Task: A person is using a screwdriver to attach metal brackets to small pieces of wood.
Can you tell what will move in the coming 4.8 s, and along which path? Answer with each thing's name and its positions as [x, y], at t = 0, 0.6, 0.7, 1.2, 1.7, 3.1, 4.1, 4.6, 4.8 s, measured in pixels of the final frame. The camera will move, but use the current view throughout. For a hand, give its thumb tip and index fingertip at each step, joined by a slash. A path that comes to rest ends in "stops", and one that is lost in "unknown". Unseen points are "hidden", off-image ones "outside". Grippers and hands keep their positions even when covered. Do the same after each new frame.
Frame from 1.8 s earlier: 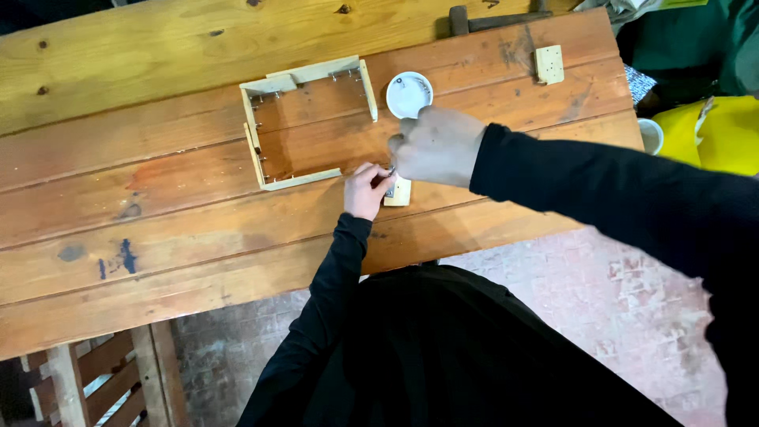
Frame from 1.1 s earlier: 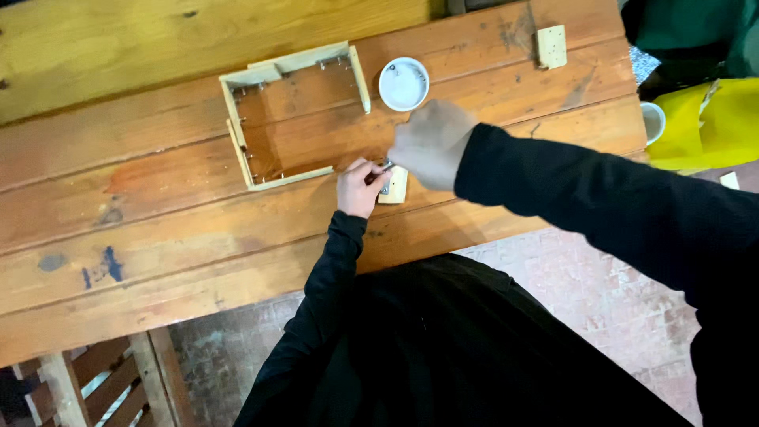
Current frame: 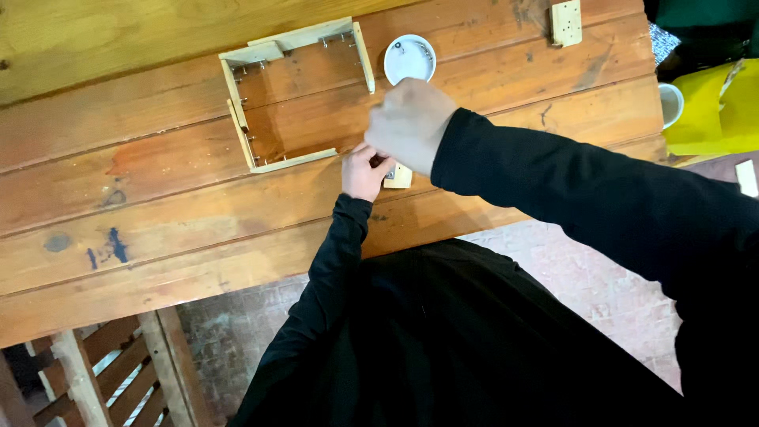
screwdriver with black and green handle: hidden hidden hidden hidden hidden hidden [410, 150] [539, 137] [523, 125]
small wood piece with metal bracket: [398, 177] [399, 175] [399, 173] [398, 177] [398, 174] [398, 177] [404, 168] [415, 179] [423, 186]
left hand: [393, 162]/[386, 159] [391, 160]/[386, 155] [393, 160]/[387, 155] [392, 164]/[387, 157] [395, 160]/[388, 158] [391, 162]/[386, 159] [400, 157]/[395, 155] [413, 167]/[417, 163] [424, 173]/[432, 173]
right hand: [411, 122]/[415, 144] [415, 134]/[412, 153] [414, 124]/[411, 144] [394, 129]/[405, 149] [406, 131]/[410, 149] [410, 124]/[413, 141] [423, 128]/[436, 122] [535, 147]/[551, 140] [524, 142]/[537, 133]

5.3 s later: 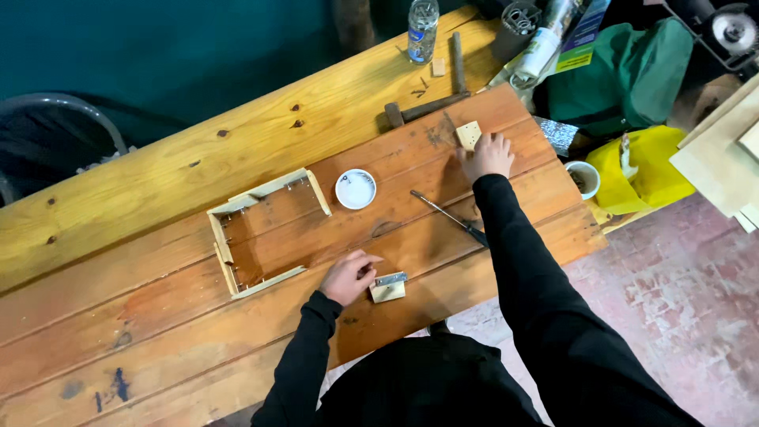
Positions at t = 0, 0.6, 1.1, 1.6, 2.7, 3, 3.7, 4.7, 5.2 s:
small wood piece with metal bracket: [388, 287] [388, 287] [388, 287] [367, 295] [348, 246] stops
small wood piece with drilled holes: [468, 135] [365, 254] [364, 257] [364, 257] [354, 263] stops
left hand: [374, 273]/[379, 262] [357, 282]/[353, 266] [375, 314]/[360, 277] [370, 319]/[352, 291] [356, 266]/[319, 250] [355, 267]/[355, 257] [363, 267]/[354, 250] stops
right hand: [462, 151]/[481, 147] [380, 263]/[368, 247] [384, 248]/[391, 243] [385, 275]/[387, 270] [368, 260]/[373, 256] stops

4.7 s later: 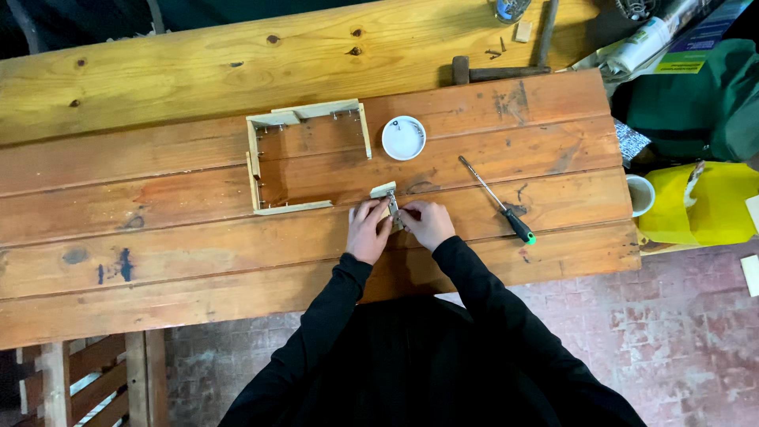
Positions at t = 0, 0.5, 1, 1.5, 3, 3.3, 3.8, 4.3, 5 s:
screwdriver with black and green handle: [499, 203] [499, 203] [499, 203] [499, 203] [499, 203] [499, 203] [499, 203] [498, 210] [433, 216]
left hand: [391, 218]/[389, 202] [391, 218]/[389, 201] [392, 219]/[389, 205] [392, 217]/[389, 204] [391, 218]/[389, 203] [390, 219]/[395, 214] stops
right hand: [402, 212]/[402, 213] [401, 211]/[402, 212] [400, 213]/[402, 212] [404, 129]/[403, 127] [398, 217]/[401, 216] [398, 217]/[402, 215] [397, 219]/[404, 218] [499, 232]/[504, 208] [425, 213]/[443, 201]

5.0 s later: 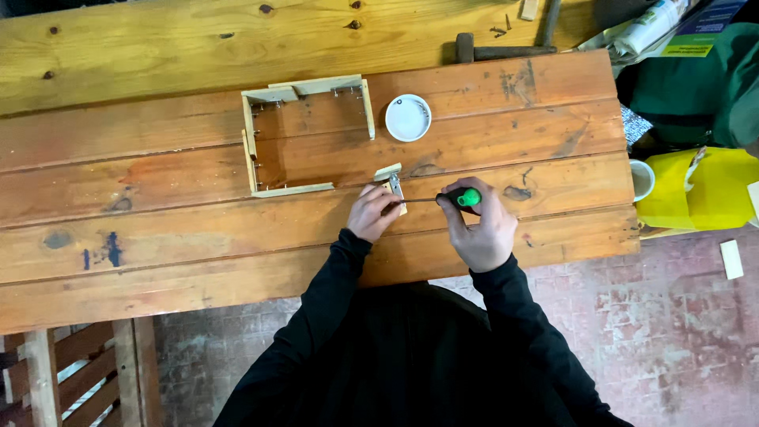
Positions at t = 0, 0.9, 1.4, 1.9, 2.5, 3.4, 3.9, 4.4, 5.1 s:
screwdriver with black and green handle: [445, 198] [424, 195] [416, 199] [422, 193] [422, 193] [411, 198] [405, 199] [405, 205] [405, 208]
right hand: [438, 195]/[458, 183] [421, 190]/[432, 181] [420, 210]/[413, 200] [412, 201]/[431, 178] [430, 197]/[419, 191] [412, 214]/[416, 177] [414, 205]/[415, 205] [422, 205]/[425, 198] [414, 191]/[423, 187]

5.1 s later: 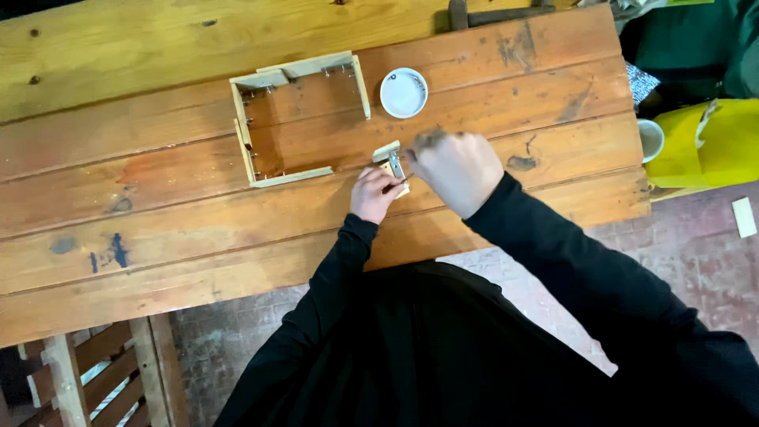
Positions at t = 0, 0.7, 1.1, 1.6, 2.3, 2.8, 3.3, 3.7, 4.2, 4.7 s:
screwdriver with black and green handle: [409, 177] [411, 180] [495, 149] [486, 141] [486, 141] [486, 141] [486, 141] [486, 141] [486, 141] [508, 143]
left hand: [406, 186]/[400, 184] [406, 186]/[401, 182] [406, 184]/[402, 182] [408, 187]/[403, 171] [406, 194]/[403, 175] [404, 193]/[399, 178] [398, 184]/[390, 190] [392, 175]/[390, 167] [401, 170]/[397, 164] [399, 171]/[396, 165]
right hand: [417, 163]/[426, 158] [409, 173]/[426, 173] [505, 165]/[508, 150] [448, 121]/[448, 114] [418, 76]/[413, 83] [411, 163]/[424, 145] [396, 162]/[415, 147] [399, 161]/[419, 147] [435, 166]/[455, 148] [496, 171]/[518, 139]

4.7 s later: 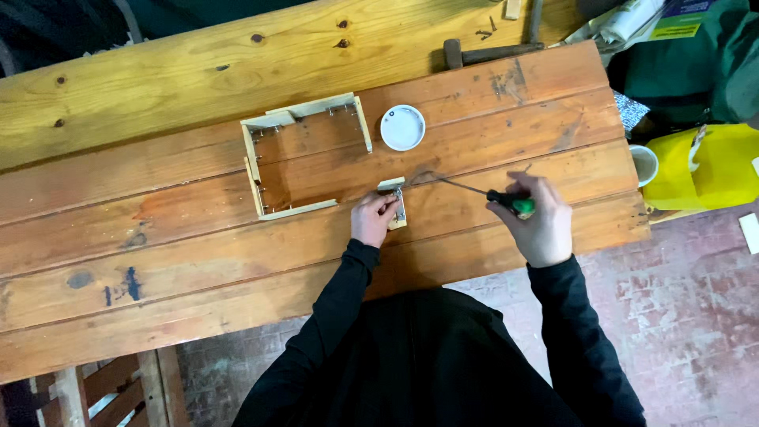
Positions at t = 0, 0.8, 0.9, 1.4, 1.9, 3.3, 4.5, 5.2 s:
screwdriver with black and green handle: [489, 195] [418, 197] [418, 198] [400, 197] [393, 206] [383, 200] [400, 195] [393, 188]
right hand: [490, 205]/[509, 176] [425, 193]/[444, 181] [426, 194]/[443, 181] [416, 190]/[408, 175] [405, 193]/[402, 185] [411, 191]/[419, 186] [406, 180]/[433, 173] [401, 197]/[402, 176]

